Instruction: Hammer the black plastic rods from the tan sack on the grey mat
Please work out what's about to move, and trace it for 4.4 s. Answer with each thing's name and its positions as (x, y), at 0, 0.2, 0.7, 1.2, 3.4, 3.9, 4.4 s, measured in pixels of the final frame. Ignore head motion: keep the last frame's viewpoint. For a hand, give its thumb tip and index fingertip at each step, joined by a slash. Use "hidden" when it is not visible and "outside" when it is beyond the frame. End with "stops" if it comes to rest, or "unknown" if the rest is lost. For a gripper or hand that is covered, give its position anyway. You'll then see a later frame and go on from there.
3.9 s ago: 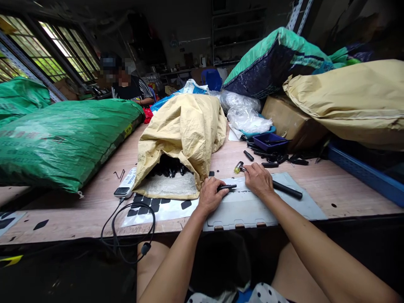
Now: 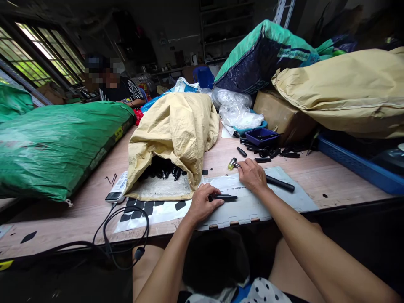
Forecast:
small mallet with yellow head and black handle: (263, 177) (265, 176) (256, 206) (264, 214) (263, 179) stops
left hand: (224, 201)/(222, 196) (224, 201)/(221, 196) (224, 202)/(218, 199) (223, 201)/(219, 199) (228, 260)/(229, 253) (176, 171)/(177, 174) (176, 181)/(172, 184)
right hand: (240, 168)/(238, 164) (242, 166)/(238, 162) (234, 195)/(223, 187) (239, 199)/(228, 192) (240, 170)/(239, 166) stops

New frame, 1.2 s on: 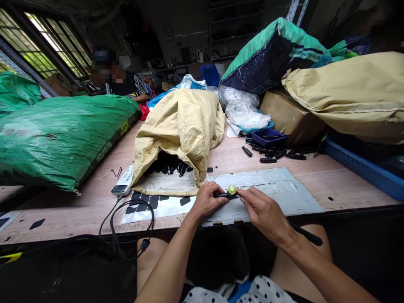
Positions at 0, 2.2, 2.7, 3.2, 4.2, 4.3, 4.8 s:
small mallet with yellow head and black handle: (270, 213) (268, 179) (269, 179) (269, 179) (269, 180) (271, 178) (266, 203)
black plastic rod: hidden hidden hidden (176, 173) (227, 195) stops
left hand: (227, 198)/(224, 197) (230, 256)/(230, 250) (182, 167)/(182, 170) (181, 177)/(177, 179) (229, 197)/(226, 193) stops
right hand: (245, 197)/(234, 189) (245, 169)/(244, 165) (245, 169)/(244, 165) (246, 168)/(244, 166) (246, 169)/(243, 165) (248, 166)/(244, 163) (243, 190)/(234, 184)

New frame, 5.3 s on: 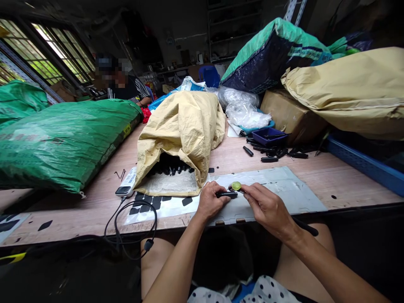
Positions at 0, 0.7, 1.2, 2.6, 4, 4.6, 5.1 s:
small mallet with yellow head and black handle: (271, 207) (272, 178) (272, 179) (271, 179) (272, 179) (271, 179) (270, 191)
black plastic rod: hidden hidden hidden hidden (214, 189) (231, 193) (231, 193)
left hand: (228, 198)/(228, 194) (226, 198)/(225, 194) (226, 198)/(225, 194) (236, 238)/(239, 242) (212, 192)/(211, 187) (231, 196)/(229, 192) (231, 197)/(229, 191)
right hand: (247, 196)/(236, 188) (249, 168)/(244, 165) (248, 169)/(246, 165) (247, 168)/(246, 165) (248, 168)/(246, 165) (248, 168)/(246, 165) (248, 179)/(240, 171)

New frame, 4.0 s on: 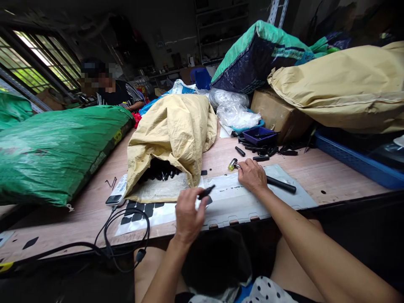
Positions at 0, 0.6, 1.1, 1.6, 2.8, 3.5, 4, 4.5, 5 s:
small mallet with yellow head and black handle: (264, 178) (263, 178) (260, 191) (260, 209) (263, 177) stops
black plastic rod: (205, 193) (224, 195) (224, 195) (221, 195) (225, 194) (224, 191) (231, 205) hidden hidden
left hand: (204, 196)/(203, 190) (224, 199)/(222, 194) (224, 199)/(222, 193) (224, 198)/(223, 195) (223, 199)/(222, 194) (221, 191)/(222, 195) (227, 207)/(230, 207) unknown
right hand: (240, 169)/(239, 165) (240, 169)/(238, 165) (239, 180)/(231, 173) (233, 197)/(222, 191) (239, 167)/(236, 163) stops

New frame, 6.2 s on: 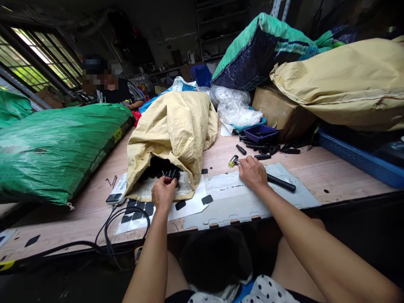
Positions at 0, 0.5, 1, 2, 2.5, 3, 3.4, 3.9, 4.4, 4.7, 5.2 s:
small mallet with yellow head and black handle: (264, 175) (264, 176) (265, 176) (257, 204) (264, 193) (262, 175) stops
black plastic rod: (169, 177) (222, 191) (225, 190) (221, 192) (225, 191) (224, 193) (225, 191) (235, 271) hidden hidden hidden
left hand: (174, 180)/(172, 181) (223, 194)/(221, 189) (225, 194)/(223, 189) (225, 196)/(223, 192) (225, 196)/(224, 191) (223, 197)/(222, 191) (224, 194)/(223, 190) (242, 287)/(244, 276) (234, 258)/(234, 253) (197, 210)/(198, 216) (180, 172)/(177, 174)
right hand: (240, 166)/(240, 163) (240, 166)/(240, 163) (241, 166)/(240, 163) (233, 191)/(223, 187) (240, 181)/(233, 176) (239, 165)/(236, 161) stops

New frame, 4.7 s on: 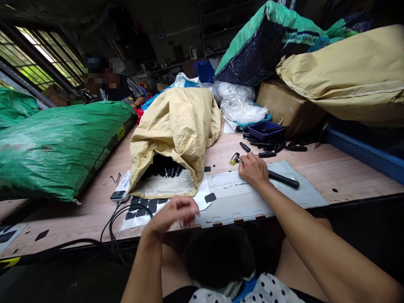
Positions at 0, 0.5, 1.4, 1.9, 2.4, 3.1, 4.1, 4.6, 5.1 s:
small mallet with yellow head and black handle: (266, 173) (265, 173) (266, 173) (268, 171) (264, 203) (267, 184) (263, 170) stops
black plastic rod: hidden hidden (226, 192) (225, 189) (224, 188) (224, 189) (226, 189) (263, 286) hidden
left hand: (200, 208)/(200, 213) (182, 169)/(179, 171) (229, 195)/(227, 189) (229, 193)/(227, 186) (228, 191)/(228, 188) (228, 192)/(226, 187) (228, 192)/(226, 187) (268, 295)/(265, 281) (232, 237)/(236, 237)
right hand: (241, 163)/(240, 159) (241, 163)/(240, 159) (241, 163)/(240, 160) (245, 159)/(241, 155) (237, 189)/(228, 184) (245, 170)/(239, 164) (241, 158)/(241, 155) stops

